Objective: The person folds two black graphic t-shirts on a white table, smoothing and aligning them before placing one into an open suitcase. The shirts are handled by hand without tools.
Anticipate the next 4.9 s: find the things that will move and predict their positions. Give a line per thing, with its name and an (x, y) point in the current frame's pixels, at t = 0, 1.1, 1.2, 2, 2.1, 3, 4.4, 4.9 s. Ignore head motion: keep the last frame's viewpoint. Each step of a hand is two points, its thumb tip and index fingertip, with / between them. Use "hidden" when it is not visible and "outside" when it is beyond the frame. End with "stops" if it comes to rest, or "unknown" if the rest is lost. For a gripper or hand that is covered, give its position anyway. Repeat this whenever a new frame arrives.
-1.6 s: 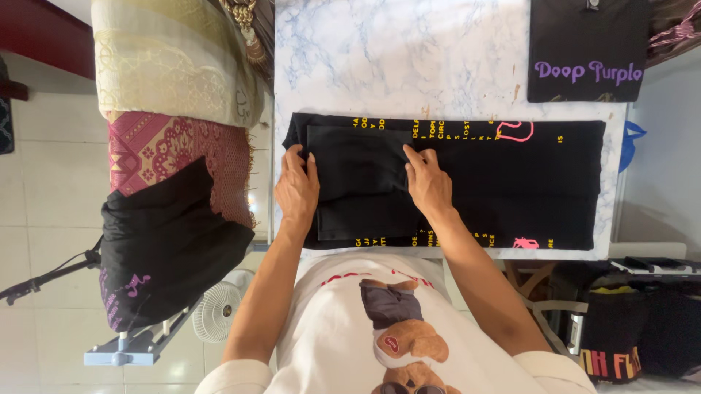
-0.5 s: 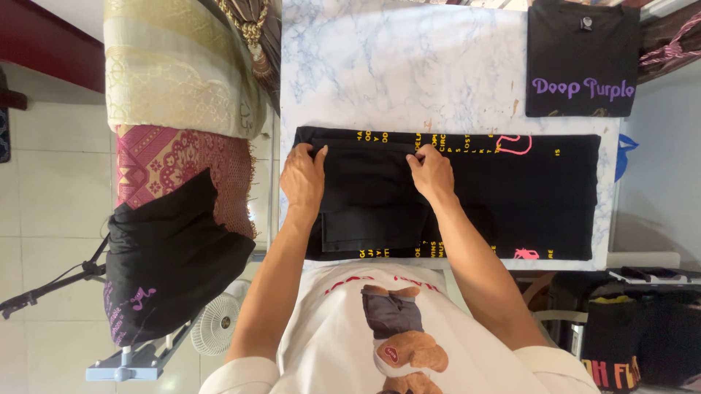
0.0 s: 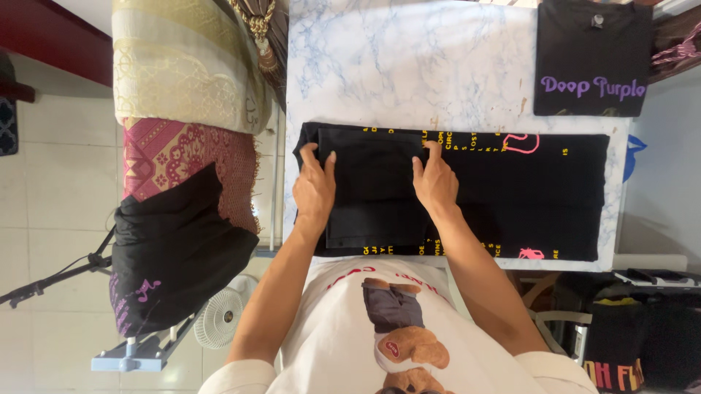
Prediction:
black t-shirt with yellow letters and pink graphic: (451, 194) (454, 197) (454, 197) (454, 197) (454, 197) (454, 197) (475, 214) (470, 182)
left hand: (332, 155)/(314, 148) (379, 166)/(372, 137) (379, 168)/(371, 138) (337, 157)/(312, 130) (335, 155)/(307, 132) (361, 170)/(344, 140) (452, 209)/(431, 187) (454, 179)/(439, 149)
right hand: (416, 157)/(428, 145) (384, 168)/(389, 139) (383, 170)/(389, 140) (381, 170)/(391, 138) (391, 166)/(398, 135) (396, 170)/(407, 138) (574, 208)/(601, 203) (568, 220)/(588, 217)

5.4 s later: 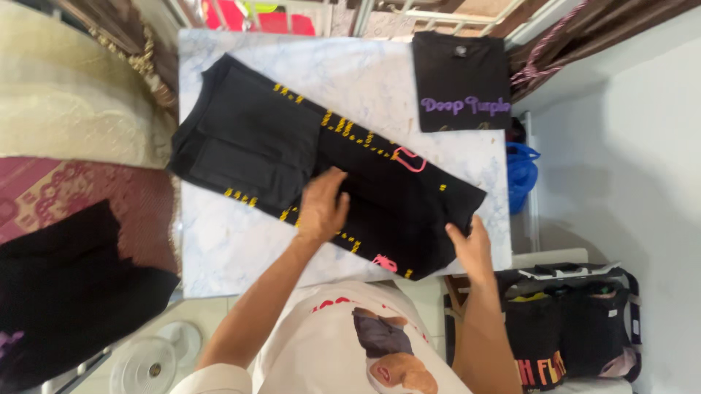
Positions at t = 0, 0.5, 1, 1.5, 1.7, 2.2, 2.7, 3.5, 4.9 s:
black t-shirt with yellow letters and pink graphic: (323, 173) (283, 164) (290, 153) (308, 165) (308, 165) (308, 165) (300, 167) (304, 158) (295, 158)
left hand: (345, 194)/(343, 171) (315, 160)/(315, 160) (319, 162)/(311, 161) (322, 185)/(315, 180) (328, 186)/(317, 182) (327, 189)/(316, 174) (318, 186)/(314, 179) (363, 158)/(363, 145) (305, 212)/(294, 199)
right hand: (448, 223)/(459, 213) (340, 179)/(352, 150) (402, 145)/(404, 139) (398, 218)/(402, 223) (393, 208)/(402, 209) (386, 184)/(388, 184) (388, 200)/(391, 201) (397, 220)/(404, 216) (328, 202)/(330, 192)

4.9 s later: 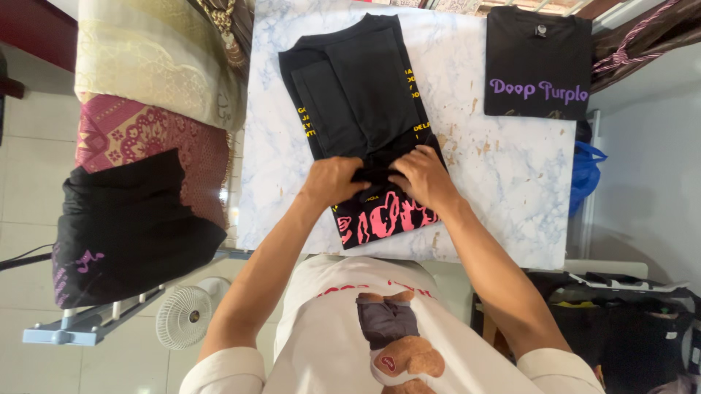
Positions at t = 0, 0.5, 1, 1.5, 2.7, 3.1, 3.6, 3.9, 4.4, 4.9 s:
black t-shirt with yellow letters and pink graphic: (361, 131) (364, 140) (364, 140) (364, 140) (392, 182) (383, 163) (382, 170) (381, 163) (384, 170) (386, 167)
left hand: (367, 186)/(358, 172) (378, 194)/(372, 162) (369, 198)/(342, 167) (410, 247)/(401, 207) (365, 193)/(364, 189) (337, 128)/(318, 129) (333, 152)/(322, 161) (330, 158)/(324, 174) (335, 177)/(319, 180) (369, 154)/(349, 129)
right hand: (391, 178)/(394, 169) (385, 189)/(396, 160) (417, 194)/(430, 165) (418, 200)/(430, 170) (463, 180)/(462, 185) (437, 133)/(448, 127) (438, 158)/(446, 156) (441, 153)/(446, 162) (446, 169)/(451, 169) (383, 164)/(391, 137)

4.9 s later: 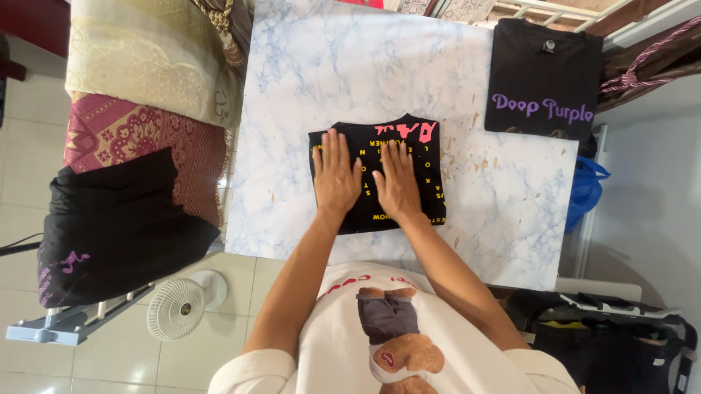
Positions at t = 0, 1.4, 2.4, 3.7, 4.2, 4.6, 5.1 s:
black t-shirt with yellow letters and pink graphic: (378, 176) (376, 176) (375, 186) (380, 176) (406, 183) (403, 194) (371, 189)
left hand: (360, 161)/(342, 135) (317, 199)/(309, 206) (340, 191)/(328, 175) (379, 184)/(357, 155) (400, 183)/(387, 158) (341, 154)/(387, 164) (321, 168)/(315, 175)
right hand: (375, 172)/(384, 146) (436, 198)/(439, 205) (421, 198)/(436, 180) (424, 170)/(438, 170) (432, 175)/(449, 145) (337, 192)/(361, 146) (408, 200)/(429, 185)

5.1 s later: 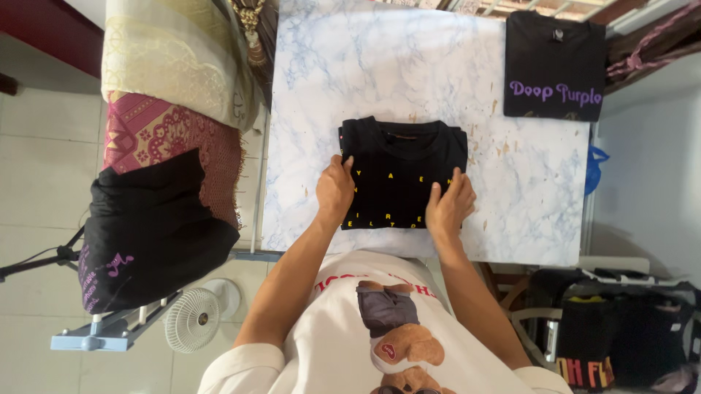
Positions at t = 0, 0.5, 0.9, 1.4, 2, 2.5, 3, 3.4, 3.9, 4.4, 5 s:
black t-shirt with yellow letters and pink graphic: (401, 175) (390, 180) stops
left hand: (350, 159)/(343, 167) (341, 203)/(327, 214) (343, 184)/(324, 185) (332, 149)/(325, 159) (334, 121)/(323, 137) (331, 122)/(322, 131) (340, 130)/(324, 116) (375, 175)/(355, 150) (373, 185)/(355, 157) (375, 184)/(361, 156) (393, 169)/(378, 139)
right hand: (436, 184)/(456, 168) (451, 184)/(455, 188) (451, 160)/(455, 160) (449, 134)/(450, 140) (444, 127)/(449, 133) (437, 118)/(440, 120) (444, 119)/(446, 115) (412, 151)/(421, 125) (410, 153)/(412, 124) (410, 154)/(406, 130) (407, 155)/(413, 128)

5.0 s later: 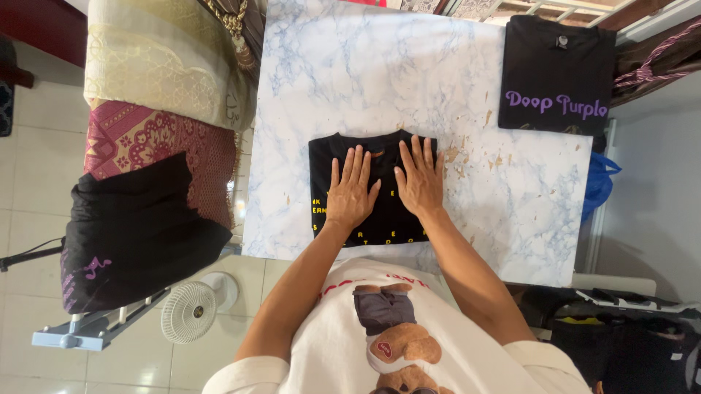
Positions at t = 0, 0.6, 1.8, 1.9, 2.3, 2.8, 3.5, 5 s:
left hand: (379, 182)/(366, 152) (373, 181)/(359, 152) (354, 215)/(338, 186) (354, 213)/(338, 186) (424, 153)/(420, 138) (432, 132)/(421, 132) (366, 164)/(349, 143) (367, 209)/(354, 179)
right hand: (396, 168)/(404, 141) (378, 174)/(381, 146) (395, 220)/(409, 191) (399, 222)/(409, 197) (422, 224)/(433, 211) (428, 222)/(435, 232) (415, 192)/(432, 164) (371, 211)/(381, 183)

